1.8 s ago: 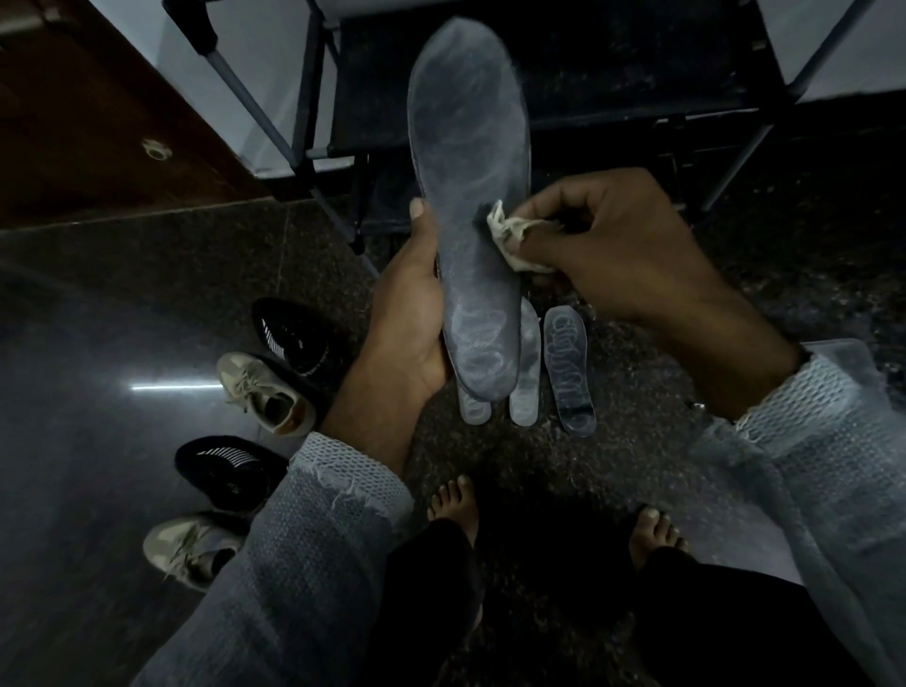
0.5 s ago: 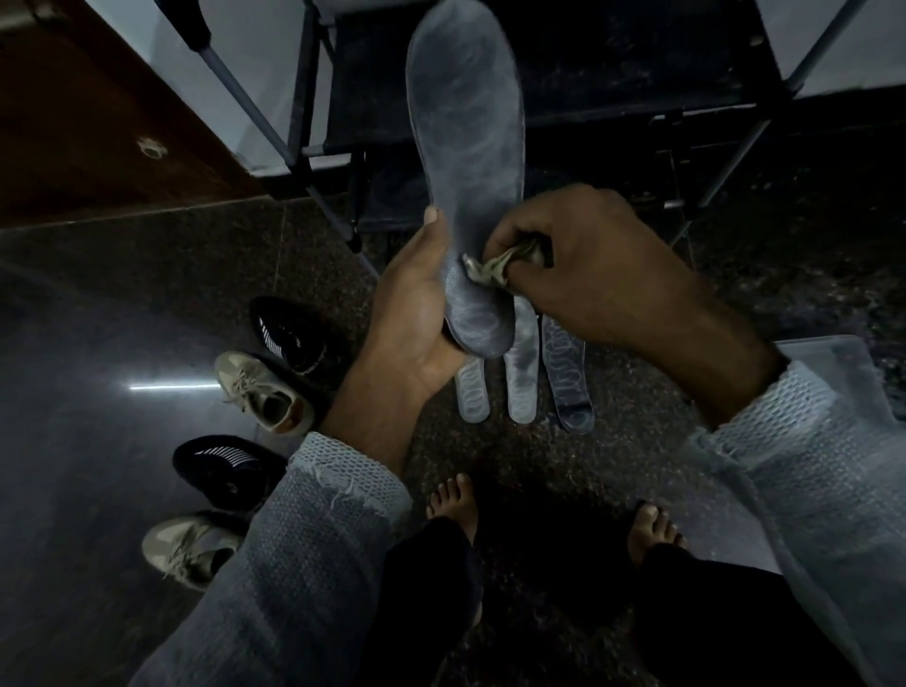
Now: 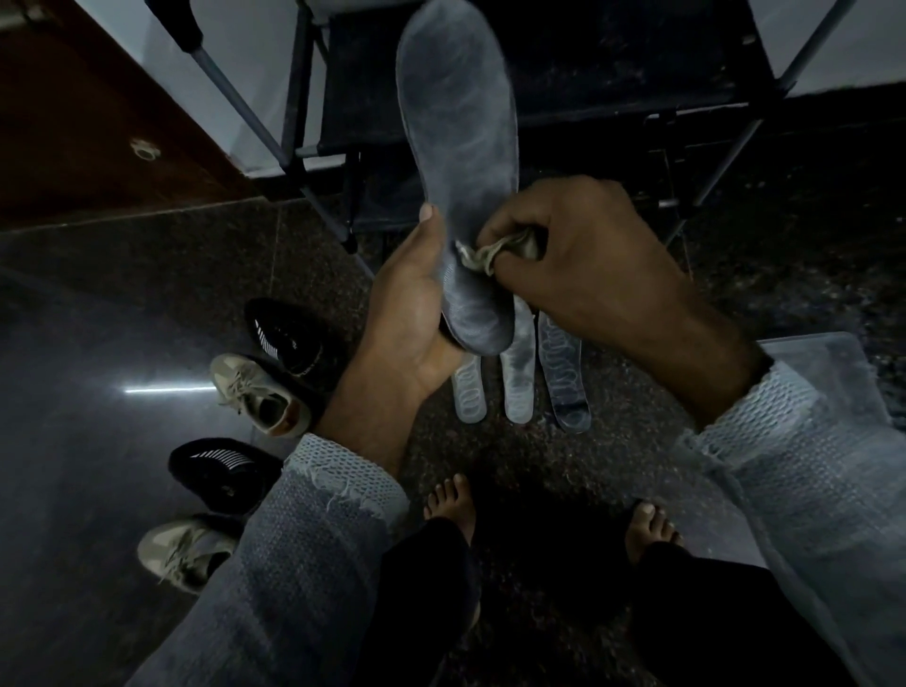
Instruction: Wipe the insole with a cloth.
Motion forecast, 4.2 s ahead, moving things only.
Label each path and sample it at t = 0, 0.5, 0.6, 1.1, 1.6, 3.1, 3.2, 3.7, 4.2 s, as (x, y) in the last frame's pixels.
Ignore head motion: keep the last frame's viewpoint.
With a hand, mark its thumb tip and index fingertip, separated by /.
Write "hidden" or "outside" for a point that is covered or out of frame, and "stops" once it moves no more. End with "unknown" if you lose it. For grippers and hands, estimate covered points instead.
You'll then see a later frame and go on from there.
plain gray insole: (466, 176) (474, 177) (484, 174) (485, 179) (483, 184) (472, 185) stops
small crumpled white cloth: (491, 252) (507, 232) (512, 228) (507, 236) (486, 262) (466, 285) (477, 259) (481, 256) (466, 291)
left hand: (443, 218)/(492, 230) (450, 217)/(477, 233) (458, 219)/(489, 235) (454, 220)/(489, 236) (446, 223)/(508, 222) (439, 217)/(510, 224) (440, 217)/(510, 218) (437, 222)/(501, 219) (443, 221)/(507, 227)
right hand: (491, 248)/(479, 247) (502, 232)/(493, 234) (507, 226)/(501, 227) (495, 238)/(489, 237) (477, 264)/(462, 260) (465, 280)/(452, 276) (471, 251)/(463, 252) (488, 249)/(467, 248) (473, 291)/(451, 288)

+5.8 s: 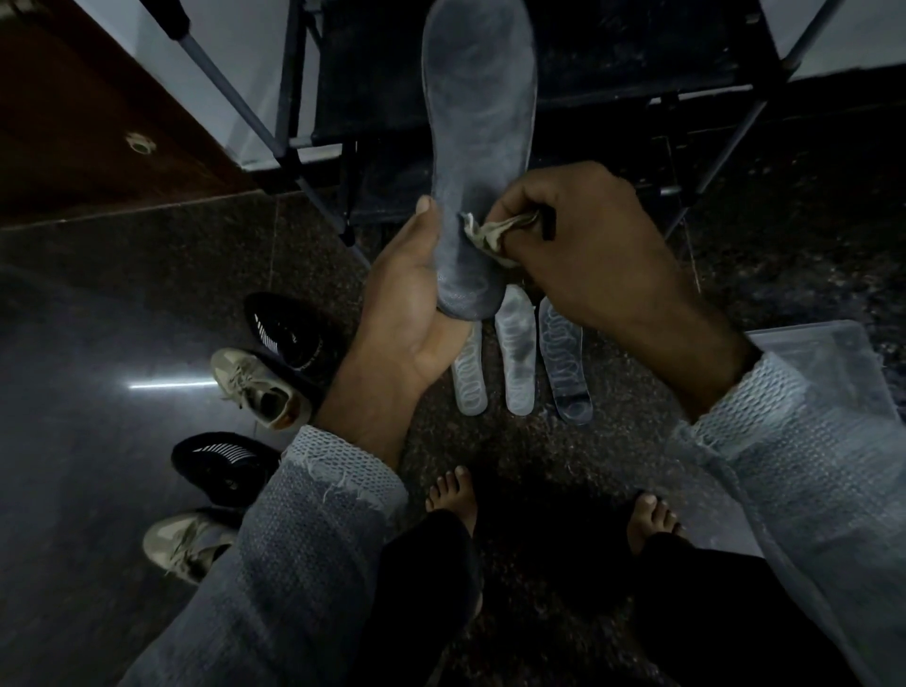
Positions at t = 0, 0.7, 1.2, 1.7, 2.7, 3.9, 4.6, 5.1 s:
small crumpled white cloth: (494, 235) (466, 282) (478, 255) (484, 246) (456, 296) (463, 254) (489, 217) (519, 200)
right hand: (499, 231)/(490, 231) (463, 283)/(457, 282) (479, 250)/(469, 255) (488, 240)/(477, 244) (450, 299)/(438, 292) (465, 247)/(451, 251) (484, 212)/(484, 210) (512, 192)/(511, 190)

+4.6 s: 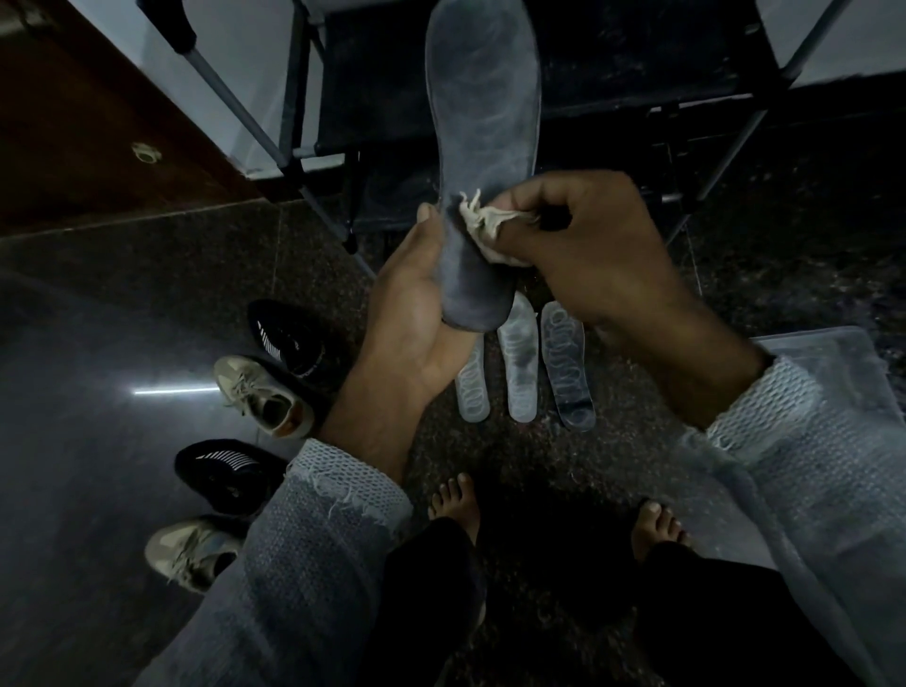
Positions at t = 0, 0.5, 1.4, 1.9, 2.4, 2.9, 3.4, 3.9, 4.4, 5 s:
plain gray insole: (483, 162) (494, 161) (469, 275) (488, 280) (500, 288) (509, 293) (476, 276) (488, 267) (576, 246) (612, 252)
small crumpled white cloth: (490, 228) (520, 210) (500, 238) (518, 222) (539, 199) (550, 196) (550, 200) (530, 253) (621, 236) (653, 262)
left hand: (433, 219)/(482, 216) (441, 224)/(491, 234) (452, 230)/(483, 229) (473, 234)/(504, 234) (485, 238)/(515, 236) (495, 241)/(526, 241) (451, 218)/(483, 222) (455, 208)/(491, 222) (536, 245)/(545, 245) (572, 256)/(576, 255)
right hand: (485, 223)/(485, 220) (513, 203)/(512, 201) (514, 235)/(501, 226) (529, 216)/(513, 213) (551, 193)/(534, 187) (556, 186)/(542, 184) (543, 193)/(542, 194) (522, 251)/(520, 241) (616, 230)/(614, 224) (646, 256)/(646, 253)

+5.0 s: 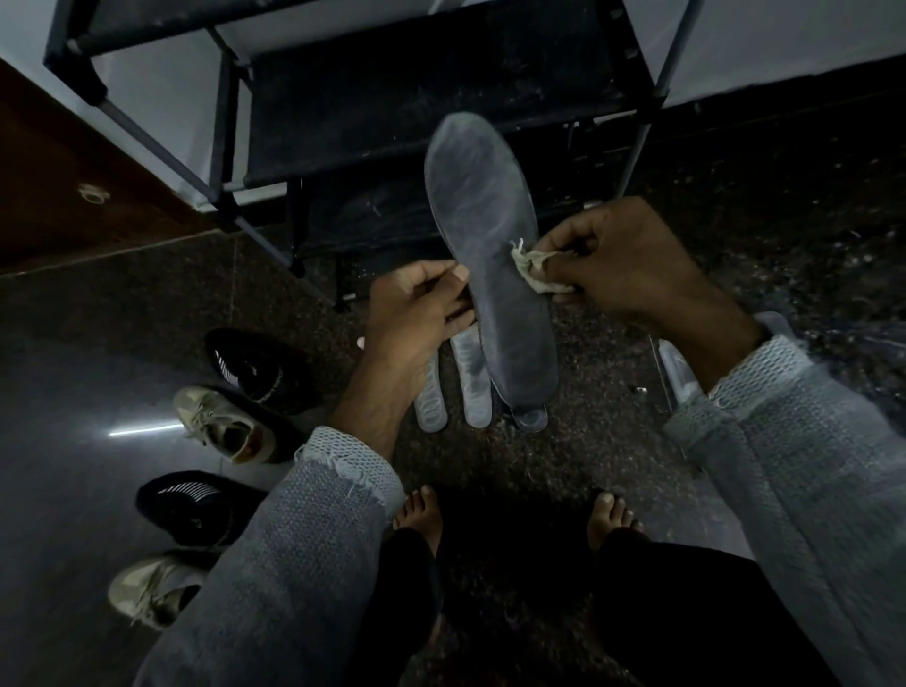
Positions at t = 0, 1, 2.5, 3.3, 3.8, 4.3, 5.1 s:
plain gray insole: (500, 261) (587, 281) (588, 306) (591, 319) (588, 321) (512, 382) (512, 382)
small crumpled white cloth: (537, 268) (593, 281) (590, 347) (590, 354) (596, 352) (533, 370) (530, 374)
dark insole with white swirls: (529, 418) (529, 418) (529, 418) (529, 418) (529, 418) (529, 418) (513, 351)
left hand: (464, 267)/(471, 266) (525, 289)/(530, 299) (552, 356)/(556, 359) (559, 360)/(561, 364) (556, 357)/(562, 363) (499, 364)/(495, 372) (501, 387)/(503, 390)
right hand: (528, 263)/(530, 260) (591, 278)/(586, 270) (591, 345)/(587, 342) (590, 350)/(589, 350) (596, 351)/(595, 351) (533, 368)/(536, 375) (526, 372)/(529, 373)

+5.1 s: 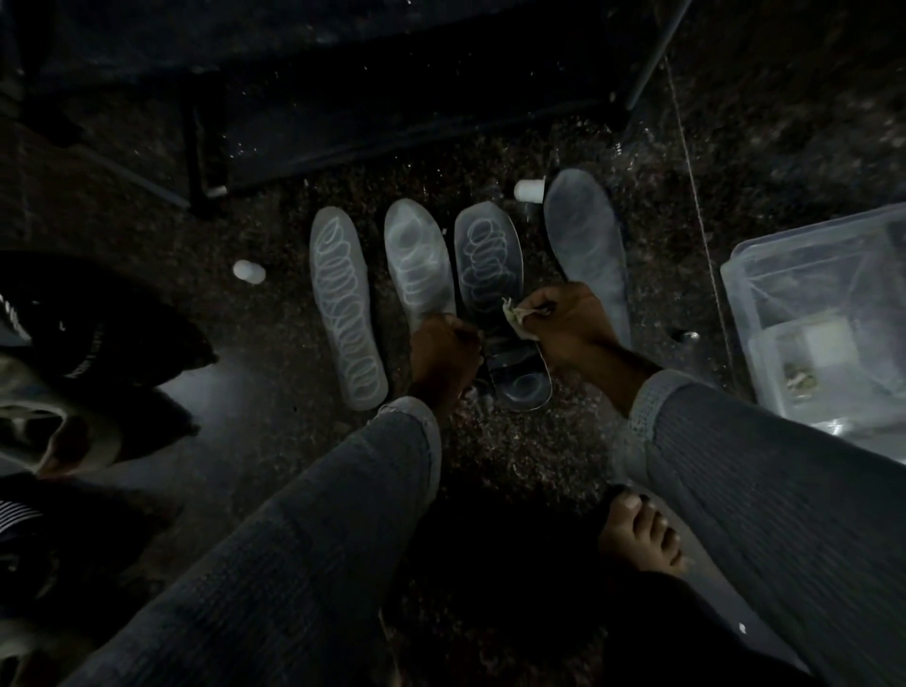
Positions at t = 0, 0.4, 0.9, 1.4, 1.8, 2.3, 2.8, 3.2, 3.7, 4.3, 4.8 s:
small crumpled white cloth: (520, 317) (492, 247) hidden hidden hidden hidden hidden hidden hidden hidden hidden
dark insole with white swirls: (500, 306) (422, 170) hidden hidden hidden hidden hidden hidden hidden hidden hidden
left hand: (473, 337)/(475, 340) (420, 261)/(430, 273) unknown
right hand: (512, 314)/(518, 317) (488, 247)/(488, 246) unknown

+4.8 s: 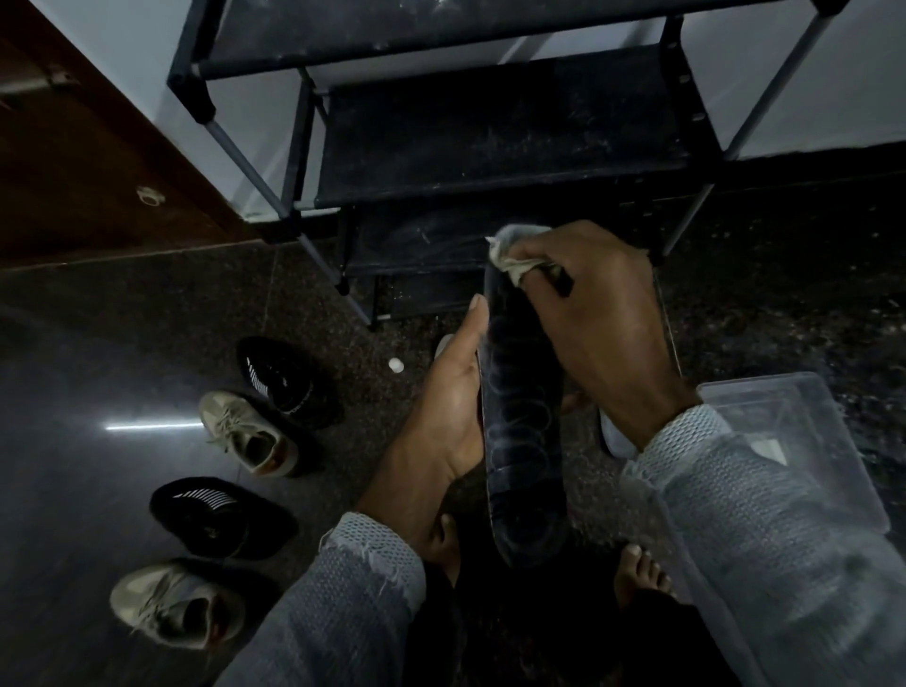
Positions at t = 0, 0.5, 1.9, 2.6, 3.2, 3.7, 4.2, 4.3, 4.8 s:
small crumpled white cloth: (514, 259) (526, 254) (536, 265) (528, 263) (546, 253) (505, 278) (479, 286) (495, 280) (494, 280)
dark insole with white swirls: (522, 394) (522, 400) (512, 399) (508, 397) (497, 382) stops
left hand: (495, 301)/(537, 309) (503, 304)/(535, 317) (489, 306)/(535, 317) (484, 307)/(541, 309) (459, 295)/(517, 302) (463, 303)/(518, 303) (452, 300)/(513, 301) (459, 293)/(499, 307) (458, 299)/(502, 313)
right hand: (535, 265)/(510, 244) (552, 255)/(525, 238) (546, 260)/(528, 257) (541, 264)/(519, 246) (554, 254)/(541, 237) (512, 281)/(495, 259) (485, 284)/(472, 273) (504, 278)/(489, 267) (501, 274)/(486, 266)

